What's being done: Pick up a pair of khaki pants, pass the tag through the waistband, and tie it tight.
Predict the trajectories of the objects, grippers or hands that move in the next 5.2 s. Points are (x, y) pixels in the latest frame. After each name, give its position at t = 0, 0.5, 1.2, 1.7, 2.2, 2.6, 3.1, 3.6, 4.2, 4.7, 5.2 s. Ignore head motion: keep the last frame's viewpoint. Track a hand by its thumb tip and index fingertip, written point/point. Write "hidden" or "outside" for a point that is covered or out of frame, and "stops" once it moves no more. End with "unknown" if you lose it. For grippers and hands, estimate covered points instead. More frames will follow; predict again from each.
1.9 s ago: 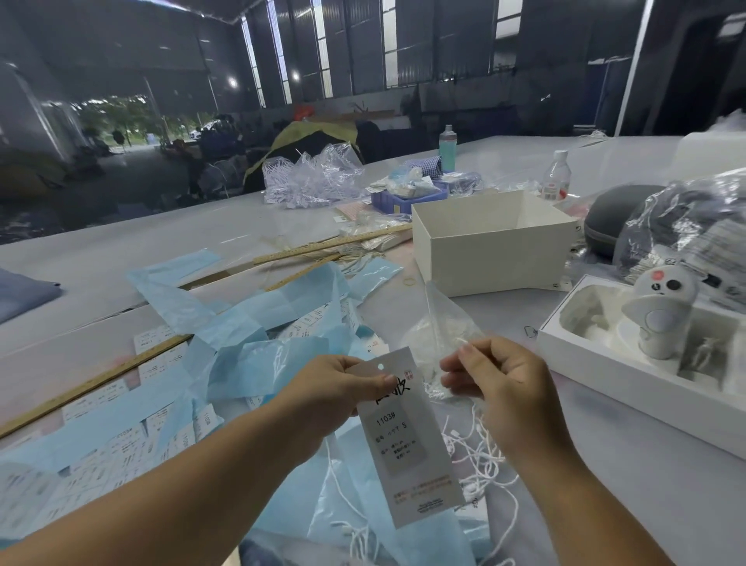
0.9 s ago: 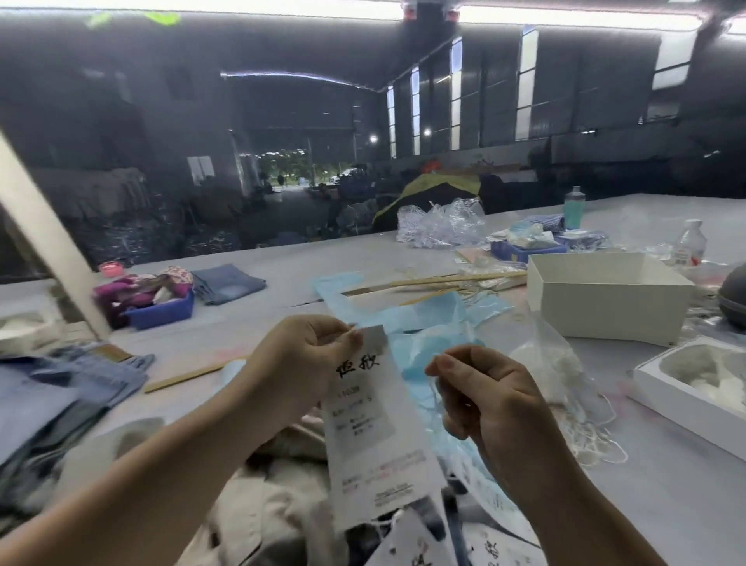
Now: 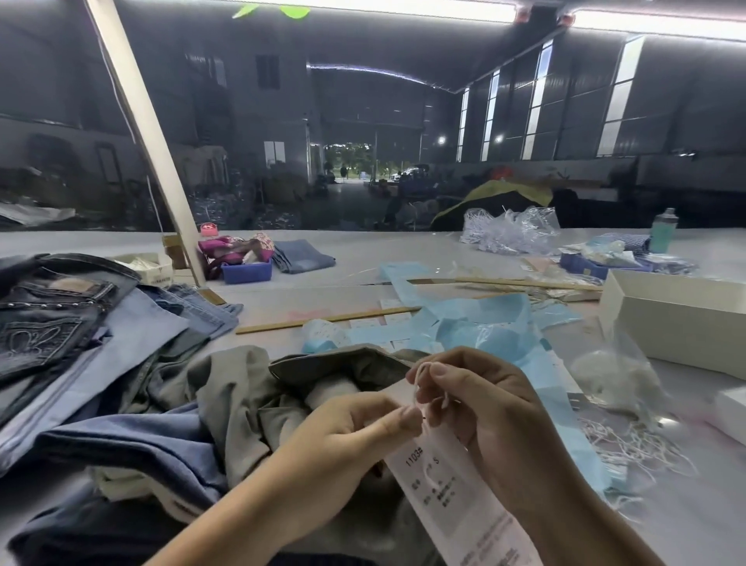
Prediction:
white printed hang tag: (449, 490) (457, 504) (437, 479) (423, 501) (427, 491) (433, 492) (444, 508) (426, 486) (458, 503) (469, 504) (459, 518)
white tag string: (420, 403) (432, 416) (468, 385) (446, 410) (450, 422) (445, 442) (500, 540) (433, 471) (456, 418) (464, 424) (489, 544)
left hand: (427, 420)/(431, 436) (456, 435)/(442, 447) (423, 377)/(418, 418) (451, 389)/(436, 434) (460, 410)/(434, 453) (448, 429)/(425, 450) (453, 453)/(448, 465) (425, 416)/(426, 392) (451, 413)/(459, 421) (439, 426)/(468, 441) (461, 444)/(467, 454)
right hand: (431, 372)/(415, 387) (451, 392)/(434, 406) (505, 420)/(495, 409) (445, 413)/(446, 425) (447, 425)/(453, 439) (446, 458)/(443, 467) (424, 442)/(438, 457) (434, 474)/(424, 471) (457, 414)/(452, 435) (464, 438)/(464, 460) (448, 458)/(462, 472)

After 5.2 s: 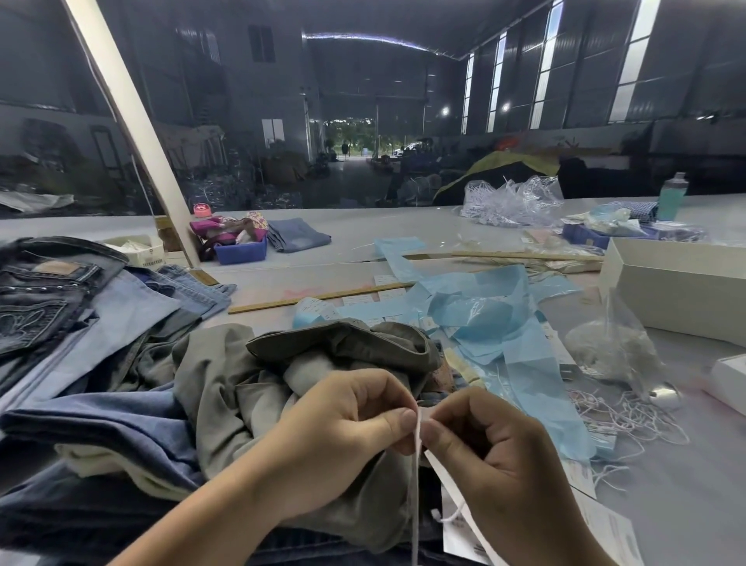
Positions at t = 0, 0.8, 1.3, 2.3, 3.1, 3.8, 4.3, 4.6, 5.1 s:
white printed hang tag: (416, 490) (395, 500) (375, 481) (474, 456) (436, 464) (450, 447) (446, 451) (431, 447) (419, 445)
white tag string: (445, 516) (445, 424) (445, 376) (415, 337) hidden hidden hidden hidden (391, 362)
khaki pants: (286, 391) (286, 391) (286, 391) (329, 418) (334, 457) (328, 447) (343, 456) (343, 455) (339, 462)
left hand: (422, 416)/(428, 425) (417, 413)/(421, 434) (420, 365)/(428, 377) (404, 305)/(406, 295) (333, 312)/(332, 339) (406, 303)/(424, 316) (372, 345)/(405, 319) (360, 349)/(363, 350) (381, 337)/(397, 333)
right hand: (409, 430)/(423, 443) (410, 430)/(414, 421) (413, 388)/(424, 398) (411, 343)/(415, 364) (359, 353)/(361, 373) (388, 323)/(396, 347) (388, 343)/(368, 355) (373, 354)/(362, 366) (405, 365)/(368, 340)

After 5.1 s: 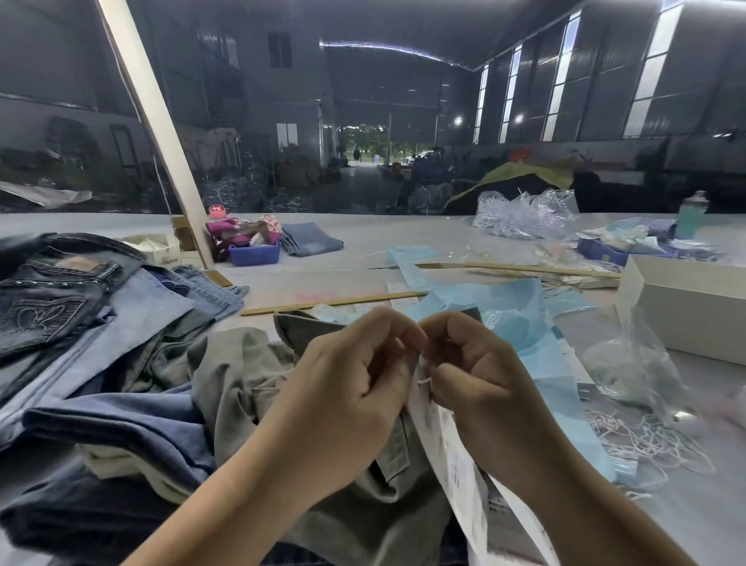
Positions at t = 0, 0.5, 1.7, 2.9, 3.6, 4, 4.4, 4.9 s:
white printed hang tag: (452, 467) (448, 493) (419, 496) (410, 487) (452, 493) (449, 497) (450, 503) (446, 510)
white tag string: (423, 379) hidden (392, 381) (391, 363) (398, 389) (394, 403) (398, 403) (391, 399)
khaki pants: (379, 484) (370, 519) (362, 499) stops
left hand: (414, 353)/(432, 350) (388, 426)/(398, 421) (365, 379)/(359, 401) (378, 381)/(401, 356) (389, 379)/(412, 370) (396, 392)/(410, 381) (394, 402)/(410, 399) (402, 433)/(403, 423)
right hand: (436, 382)/(399, 355) (402, 402)/(377, 320) (426, 394)/(415, 392) (407, 377)/(391, 373) (400, 384)/(395, 370) (396, 391)/(410, 351) (396, 396)/(410, 366) (386, 437)/(396, 403)

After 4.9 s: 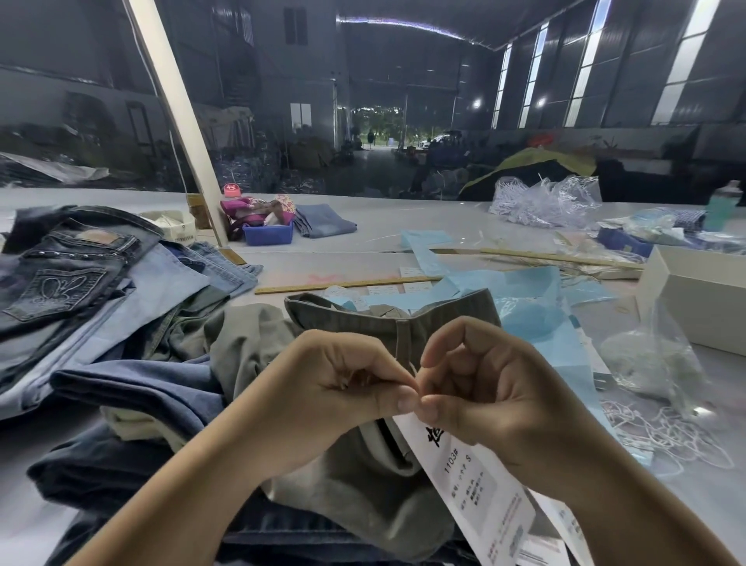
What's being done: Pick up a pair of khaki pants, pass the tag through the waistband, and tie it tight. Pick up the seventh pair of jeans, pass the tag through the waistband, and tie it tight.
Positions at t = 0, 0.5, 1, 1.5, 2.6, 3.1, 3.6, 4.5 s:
white printed hang tag: (469, 484) (444, 482) hidden hidden hidden hidden hidden hidden
white tag string: (414, 373) (397, 400) hidden hidden hidden hidden hidden hidden
khaki pants: (356, 478) (356, 478) (335, 424) (238, 314) (266, 310) stops
dark jeans with embroidered pocket: (64, 282) (64, 282) (64, 282) outside hidden hidden hidden (464, 357)
left hand: (425, 407)/(426, 398) (421, 381)/(407, 378) (324, 363)/(339, 355) (79, 303)/(48, 286) unknown
right hand: (409, 411)/(420, 378) (398, 403)/(443, 383) (294, 345)/(294, 339) (110, 341)/(131, 320) unknown

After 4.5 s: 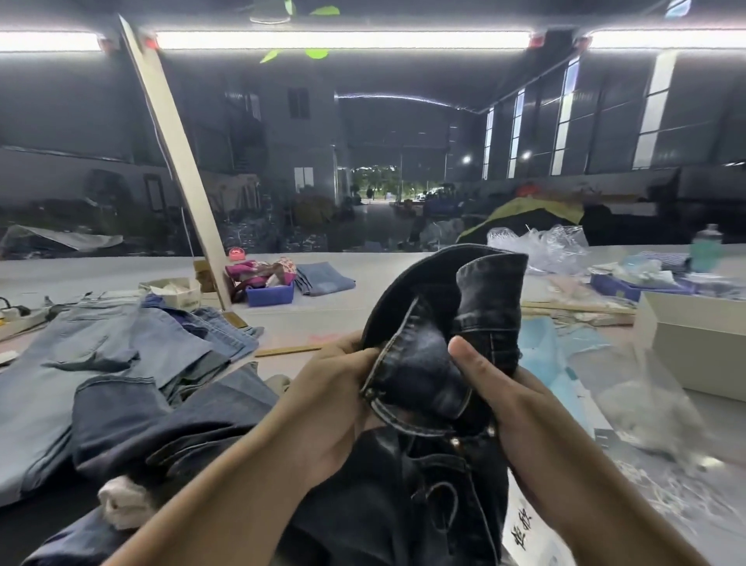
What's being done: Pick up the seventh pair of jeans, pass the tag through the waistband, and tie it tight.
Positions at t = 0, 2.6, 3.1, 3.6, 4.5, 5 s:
dark jeans with embroidered pocket: (408, 455) (336, 478) (332, 495) (343, 505) (406, 469) (390, 441)
left hand: (407, 357)/(432, 349) (287, 438)/(306, 432) (288, 420)/(314, 427) (343, 444)/(317, 501) (361, 450)/(313, 325) (284, 377)/(302, 348)

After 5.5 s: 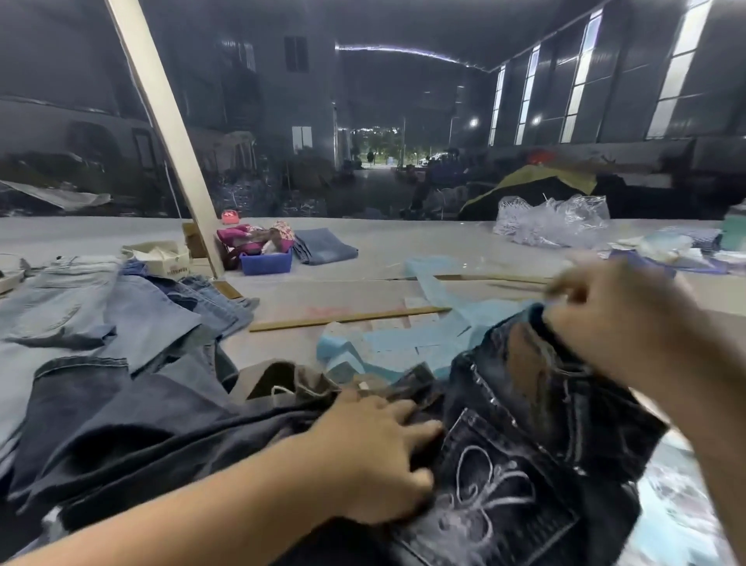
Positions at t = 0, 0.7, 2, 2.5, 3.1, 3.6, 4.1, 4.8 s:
dark jeans with embroidered pocket: (449, 478) (407, 479) stops
blue strip of sticker labels: hidden (383, 349) (387, 358) (375, 302) (383, 321) (373, 307) (372, 315) (417, 330)
small white sticker label: hidden hidden hidden (404, 343) (398, 349) (388, 355) (402, 367) (467, 323)
left hand: (442, 463)/(459, 407) (349, 362)/(346, 353) (373, 366)/(367, 356) (397, 330)/(400, 332) (400, 321)/(387, 318) (388, 331)/(386, 336) (370, 339)/(371, 342) (469, 310)/(477, 296)
right hand: (553, 302)/(541, 294) (420, 333)/(412, 328) (427, 364)/(429, 360) (402, 313)/(403, 313) (394, 325)/(397, 321) (392, 332)/(392, 322) (405, 348)/(402, 338) (519, 356)/(518, 363)

